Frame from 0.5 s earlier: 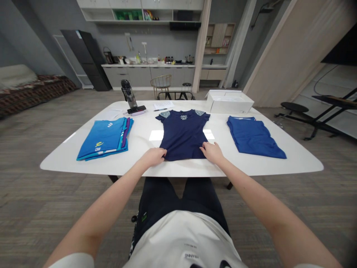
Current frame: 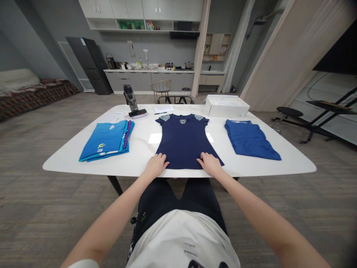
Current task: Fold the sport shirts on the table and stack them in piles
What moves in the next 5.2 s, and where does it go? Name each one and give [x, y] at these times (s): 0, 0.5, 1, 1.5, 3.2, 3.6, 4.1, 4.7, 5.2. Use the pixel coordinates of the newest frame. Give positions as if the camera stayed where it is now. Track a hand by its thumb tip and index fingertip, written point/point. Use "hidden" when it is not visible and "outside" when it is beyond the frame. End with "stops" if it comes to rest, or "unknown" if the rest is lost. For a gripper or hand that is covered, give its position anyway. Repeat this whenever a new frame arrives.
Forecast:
navy sport shirt with gray patterned shoulders: [184, 140] [184, 141] [187, 143] [186, 145] [180, 145] [180, 145] [179, 145] [179, 144] [179, 142]
left hand: [168, 162]/[165, 161] [181, 148]/[180, 142] [188, 135]/[187, 130] [192, 127]/[190, 123] [177, 114]/[175, 115] [177, 115]/[177, 115] [179, 122]/[180, 120] [185, 139]/[187, 135] [187, 149]/[189, 145]
right hand: [198, 159]/[202, 159] [191, 149]/[192, 144] [195, 134]/[197, 130] [198, 123]/[200, 121] [184, 114]/[183, 114] [186, 115]/[187, 115] [184, 119]/[185, 116] [189, 138]/[187, 135] [196, 149]/[197, 147]

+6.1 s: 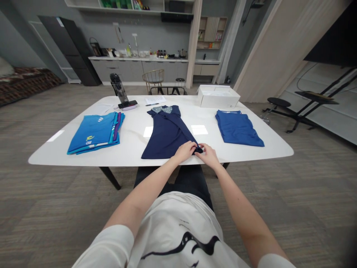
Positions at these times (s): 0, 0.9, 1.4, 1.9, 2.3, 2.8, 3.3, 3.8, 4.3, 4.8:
left hand: [195, 148]/[197, 148] [170, 151]/[173, 151] [172, 154]/[174, 153] [177, 155]/[176, 152] [177, 154]/[176, 152] [176, 153]/[176, 151] [158, 127]/[160, 127] [151, 110]/[148, 110] [153, 104]/[152, 104] [174, 106]/[175, 104]
right hand: [197, 152]/[199, 145] [192, 154]/[186, 151] [187, 155]/[187, 156] [187, 154]/[189, 154] [188, 154]/[189, 154] [187, 152]/[189, 154] [173, 126]/[174, 128] [161, 106]/[161, 106] [160, 105]/[159, 105] [176, 105]/[175, 106]

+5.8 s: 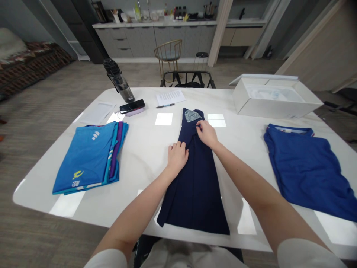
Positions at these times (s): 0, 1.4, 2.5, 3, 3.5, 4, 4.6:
navy sport shirt with gray patterned shoulders: [194, 171] [196, 174] [196, 175] [196, 179] [196, 179] [199, 184] [200, 181]
left hand: [187, 150]/[185, 148] [180, 184]/[177, 182] [183, 225]/[191, 223] [179, 231]/[188, 230] [176, 231]/[185, 230] [166, 229]/[183, 230] [183, 221]/[186, 222]
right hand: [198, 128]/[196, 126] [186, 168]/[182, 167] [196, 201]/[189, 199] [200, 214]/[193, 211] [200, 220]/[196, 216] [224, 225]/[212, 225] [226, 221]/[223, 220]

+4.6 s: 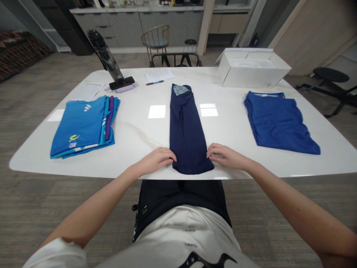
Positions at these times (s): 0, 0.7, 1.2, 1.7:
navy sport shirt with gray patterned shoulders: [187, 130] [184, 111] [183, 100] [182, 106]
left hand: [174, 160]/[177, 162] [179, 108]/[177, 108] [175, 83]/[172, 75] [181, 94]/[181, 88]
right hand: [210, 157]/[207, 159] [192, 110]/[200, 113] [194, 85]/[196, 80] [182, 92]/[181, 88]

